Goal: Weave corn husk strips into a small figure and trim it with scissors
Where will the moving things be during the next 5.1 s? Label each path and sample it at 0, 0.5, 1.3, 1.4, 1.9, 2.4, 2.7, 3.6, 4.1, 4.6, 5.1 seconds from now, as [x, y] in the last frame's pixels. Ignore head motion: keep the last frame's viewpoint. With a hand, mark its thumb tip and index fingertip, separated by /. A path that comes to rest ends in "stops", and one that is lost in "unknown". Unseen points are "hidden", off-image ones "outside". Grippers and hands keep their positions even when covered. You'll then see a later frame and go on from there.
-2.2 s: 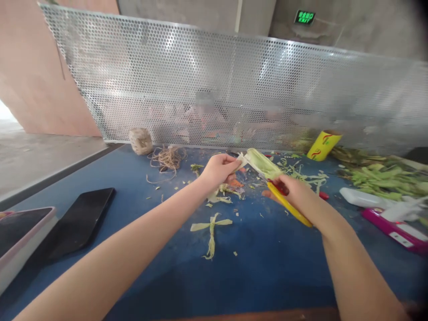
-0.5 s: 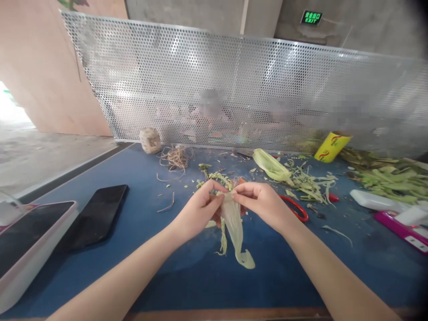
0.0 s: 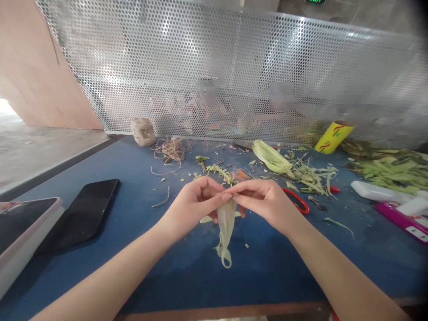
pale corn husk strip: [227, 220] [232, 219] [231, 216] [230, 214] [234, 215] [237, 221] [237, 228] [234, 233] [236, 229] [238, 236] [234, 239]
left hand: [231, 194]/[225, 196] [228, 198]/[228, 201] [229, 200]/[228, 194] [228, 201]/[228, 194] [230, 201]/[228, 196] [231, 202]/[227, 202] [229, 201]/[228, 203] [226, 205]/[228, 214] [230, 209]/[231, 209] [228, 207]/[227, 212] [228, 215]/[226, 210]
right hand: [235, 198]/[225, 194] [233, 200]/[231, 198] [235, 197]/[225, 194] [232, 200]/[224, 192] [234, 197]/[229, 196] [237, 193]/[234, 202] [236, 200]/[232, 207] [231, 205]/[232, 208] [231, 205]/[227, 202] [231, 211]/[229, 213] [229, 214]/[226, 212]

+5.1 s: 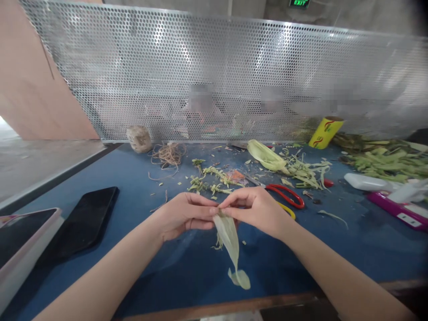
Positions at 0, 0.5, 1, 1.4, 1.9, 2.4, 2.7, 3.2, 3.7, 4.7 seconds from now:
pale corn husk strip: [228, 235] [229, 236] [230, 230] [231, 228] [232, 229] [233, 225] [232, 225] [228, 221] [224, 220] [224, 219]
left hand: [221, 213]/[220, 209] [222, 214]/[220, 209] [224, 211]/[219, 207] [223, 218]/[224, 215] [224, 214]/[225, 215] [224, 212]/[223, 215] [224, 212]/[228, 213] [221, 204]/[226, 208] [223, 206]/[223, 205] [225, 209]/[220, 205]
right hand: [222, 212]/[219, 211] [224, 212]/[222, 212] [223, 208]/[224, 208] [224, 210]/[218, 208] [223, 210]/[220, 209] [224, 207]/[226, 206] [225, 207]/[226, 207] [225, 206]/[222, 204] [223, 206]/[219, 200] [222, 207]/[225, 205]

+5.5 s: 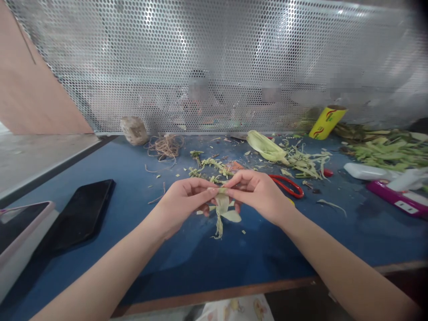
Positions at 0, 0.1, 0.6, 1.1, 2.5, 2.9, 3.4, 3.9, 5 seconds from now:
scissors with red and yellow handles: [281, 185] [281, 185] [281, 185] [281, 185] [281, 185] [281, 185] [281, 185] [271, 185] [284, 197]
pale corn husk strip: [223, 202] [223, 199] [223, 203] [226, 201] [223, 199] [222, 199] [221, 192] [224, 189] [219, 185]
left hand: [222, 191]/[221, 192] [221, 194]/[219, 192] [226, 198]/[220, 195] [227, 199]/[223, 193] [227, 203]/[224, 193] [219, 201]/[226, 195] [218, 193]/[224, 193] [217, 189]/[221, 186] [210, 185]/[218, 181]
right hand: [224, 193]/[226, 191] [224, 193]/[225, 191] [223, 198]/[227, 192] [224, 197]/[226, 192] [223, 199]/[227, 195] [227, 201]/[223, 197] [220, 207]/[218, 196] [270, 192]/[274, 186] [284, 211]/[291, 185]

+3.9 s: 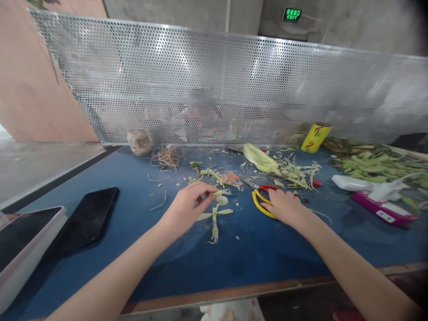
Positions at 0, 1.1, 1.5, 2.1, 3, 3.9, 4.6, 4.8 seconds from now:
scissors with red and yellow handles: [263, 194] [272, 204] [263, 210] [262, 213] [267, 209] [223, 215] [248, 174] [219, 179]
pale corn husk strip: [220, 196] [216, 193] [222, 196] [225, 198] [211, 184] [206, 185] [212, 188] [212, 187]
left hand: [214, 196]/[218, 194] [209, 192]/[216, 189] [216, 198]/[224, 196] [218, 200]/[227, 198] [215, 188]/[213, 186] [213, 187]/[212, 187] [216, 192]/[216, 191] [215, 191]/[216, 189]
right hand: [263, 200]/[268, 195] [272, 216]/[278, 194] [263, 218]/[269, 199] [264, 221]/[272, 208] [268, 214]/[274, 210] [224, 231]/[223, 219] [237, 185]/[240, 183] [216, 195]/[220, 188]

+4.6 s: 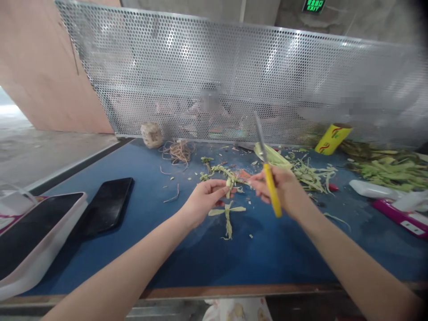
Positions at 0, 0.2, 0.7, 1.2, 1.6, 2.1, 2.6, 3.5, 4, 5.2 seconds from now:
scissors with red and yellow handles: [268, 172] [240, 176] [247, 176] [249, 178] [249, 177] [243, 191] [242, 195] [241, 197] hidden [243, 197]
pale corn husk strip: [229, 184] [228, 183] [232, 187] [228, 189] [222, 179] [204, 165] [202, 166] [213, 172] [208, 170] [213, 169]
left hand: [233, 188]/[233, 187] [232, 187]/[232, 185] [236, 193]/[242, 185] [234, 194]/[234, 187] [226, 181]/[224, 173] [205, 167]/[201, 163] [202, 169]/[198, 165] [213, 174]/[209, 168] [212, 172]/[208, 170] [209, 174]/[209, 168]
right hand: [254, 182]/[257, 180] [232, 191]/[236, 184] [236, 189]/[242, 187] [236, 189]/[242, 186] [235, 186]/[245, 184] [234, 201]/[243, 191] [231, 202]/[245, 196] [232, 202]/[246, 204] unknown

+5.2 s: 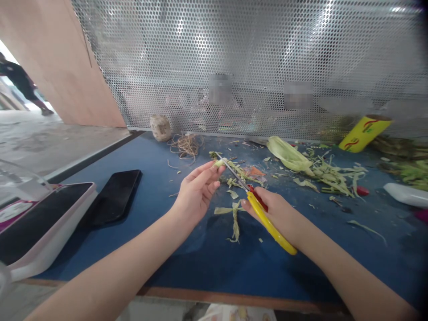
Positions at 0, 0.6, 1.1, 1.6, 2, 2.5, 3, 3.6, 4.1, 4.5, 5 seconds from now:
scissors with red and yellow handles: [253, 196] [254, 197] [265, 195] [358, 172] [305, 188] [301, 194] [310, 199] stops
pale corn husk strip: [220, 163] [219, 163] [224, 158] [291, 140] [257, 159] [222, 159] [223, 161] [236, 177] [242, 177] [238, 176] [234, 172]
left hand: [215, 169]/[216, 163] [215, 168]/[216, 163] [220, 161]/[221, 156] [285, 143]/[286, 139] [253, 162]/[255, 159] [218, 160]/[221, 158] [219, 162]/[223, 163] [234, 171]/[240, 176] [240, 180]/[242, 178] [239, 182]/[240, 176] [237, 178]/[235, 165]
right hand: [241, 206]/[256, 210] [241, 207]/[255, 210] [247, 200]/[266, 209] [319, 176]/[332, 194] [292, 197]/[300, 198] [290, 199]/[302, 206] [278, 170]/[273, 172] [241, 180]/[233, 173] [243, 181]/[235, 175] [240, 179]/[239, 176] [240, 175]/[242, 174]

